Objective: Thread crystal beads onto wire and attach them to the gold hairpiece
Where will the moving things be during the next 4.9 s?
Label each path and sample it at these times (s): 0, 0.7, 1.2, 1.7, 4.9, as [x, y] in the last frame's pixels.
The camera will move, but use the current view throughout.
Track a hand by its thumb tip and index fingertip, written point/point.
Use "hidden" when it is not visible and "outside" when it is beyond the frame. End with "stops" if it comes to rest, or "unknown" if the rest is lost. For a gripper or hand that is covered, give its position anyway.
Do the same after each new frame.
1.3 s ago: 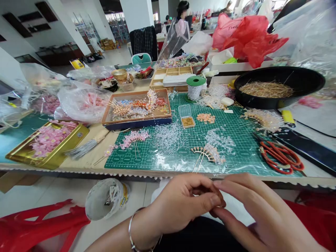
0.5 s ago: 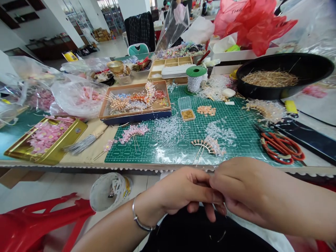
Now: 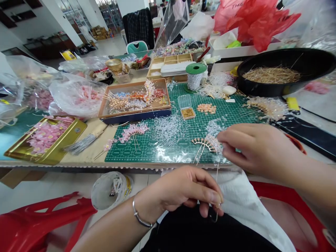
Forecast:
thin wire with crystal bead sprig: [214, 205] [207, 168] [210, 172] [205, 179] hidden
left hand: [226, 205]/[221, 204] [208, 166]/[209, 169] [212, 172]/[209, 168] [212, 171]/[204, 169] [223, 171]/[218, 177]
right hand: [223, 143]/[222, 148] [207, 170]/[203, 179] [213, 173]/[225, 188] [210, 179]/[216, 193] unknown

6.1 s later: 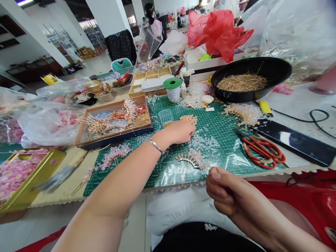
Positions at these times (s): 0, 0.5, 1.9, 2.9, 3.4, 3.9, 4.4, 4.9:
thin wire with crystal bead sprig: [210, 227] [200, 240] [199, 219] [210, 209] [218, 198] [210, 207] [207, 212] [203, 217]
left hand: [187, 135]/[188, 138] [187, 136]/[188, 140] [193, 208]/[187, 201] [190, 137]/[193, 140] [193, 133]/[192, 137] [203, 150]/[199, 161] [201, 188]/[202, 197] [198, 187]/[200, 198]
right hand: [210, 170]/[223, 187] [202, 181]/[216, 200] [205, 207]/[214, 228] [218, 189]/[214, 204] [211, 175]/[213, 192] [223, 181]/[227, 205] [213, 201]/[221, 229] [210, 203]/[217, 230]

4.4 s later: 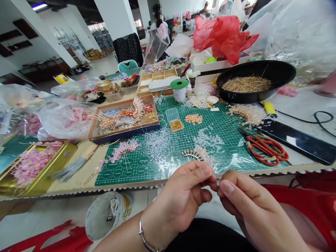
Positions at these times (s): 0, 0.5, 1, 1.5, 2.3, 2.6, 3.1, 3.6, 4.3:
thin wire with crystal bead sprig: [216, 191] [213, 195] [210, 199] [215, 191] [223, 174] [232, 186] [220, 205] [224, 217] [218, 206]
left hand: [212, 169]/[211, 178] [209, 168]/[210, 179] [213, 172]/[214, 179] [220, 169]/[221, 173] [201, 124]/[198, 120] [206, 118]/[203, 120] [221, 185]/[208, 180] [234, 213]/[215, 187] [225, 183]/[224, 184]
right hand: [222, 180]/[228, 205] [219, 182]/[225, 206] [217, 179]/[221, 201] [226, 173]/[225, 185] [224, 161]/[229, 176] [232, 166]/[237, 184] [228, 187]/[236, 208] [230, 198]/[233, 219] [221, 182]/[220, 194]

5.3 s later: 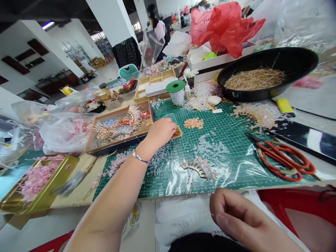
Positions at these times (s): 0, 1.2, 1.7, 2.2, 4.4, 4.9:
thin wire with crystal bead sprig: hidden hidden hidden hidden [184, 240] outside
left hand: [174, 129]/[174, 134] outside outside outside outside/[206, 251] outside
right hand: [212, 212]/[225, 229] outside outside outside unknown

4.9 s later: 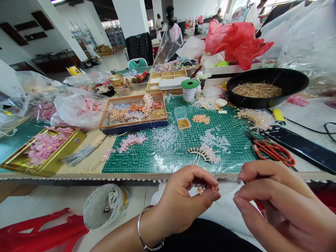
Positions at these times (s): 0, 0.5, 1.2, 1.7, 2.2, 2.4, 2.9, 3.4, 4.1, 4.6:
thin wire with crystal bead sprig: [206, 188] [202, 190] [200, 194] [200, 194] [209, 190] [208, 186] [218, 194] [216, 193] [215, 192] [211, 191]
left hand: [223, 197]/[216, 189] [219, 199]/[215, 193] [213, 196]/[217, 194] [212, 195]/[218, 191] [215, 195]/[220, 192] [220, 209]/[215, 177] [225, 194]/[218, 192] [220, 194]/[213, 189] [220, 194]/[211, 188] [217, 193]/[211, 189]
right hand: [238, 200]/[239, 203] [232, 200]/[235, 208] [223, 192]/[232, 205] [226, 195]/[232, 208] [219, 191]/[220, 203] [224, 191]/[224, 200] [234, 208]/[231, 211] [232, 203]/[228, 205] [231, 193]/[233, 202] [218, 192]/[222, 204]

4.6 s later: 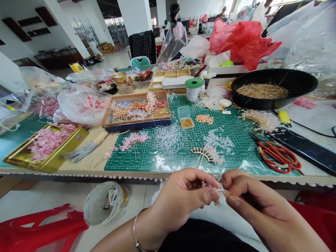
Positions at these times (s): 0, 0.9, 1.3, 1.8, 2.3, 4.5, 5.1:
thin wire with crystal bead sprig: [219, 193] [219, 191] [217, 194] [216, 196] [214, 198] [204, 187] [206, 182]
left hand: [228, 195]/[219, 191] [225, 191]/[220, 188] [219, 190]/[215, 190] [220, 191]/[217, 192] [220, 194]/[214, 194] [209, 179]/[206, 184] [208, 178]/[206, 178]
right hand: [227, 194]/[230, 206] [226, 189]/[227, 204] [219, 194]/[222, 202] [216, 197]/[220, 202] [219, 202]/[218, 197] [230, 207]/[223, 195] [209, 186]/[210, 205]

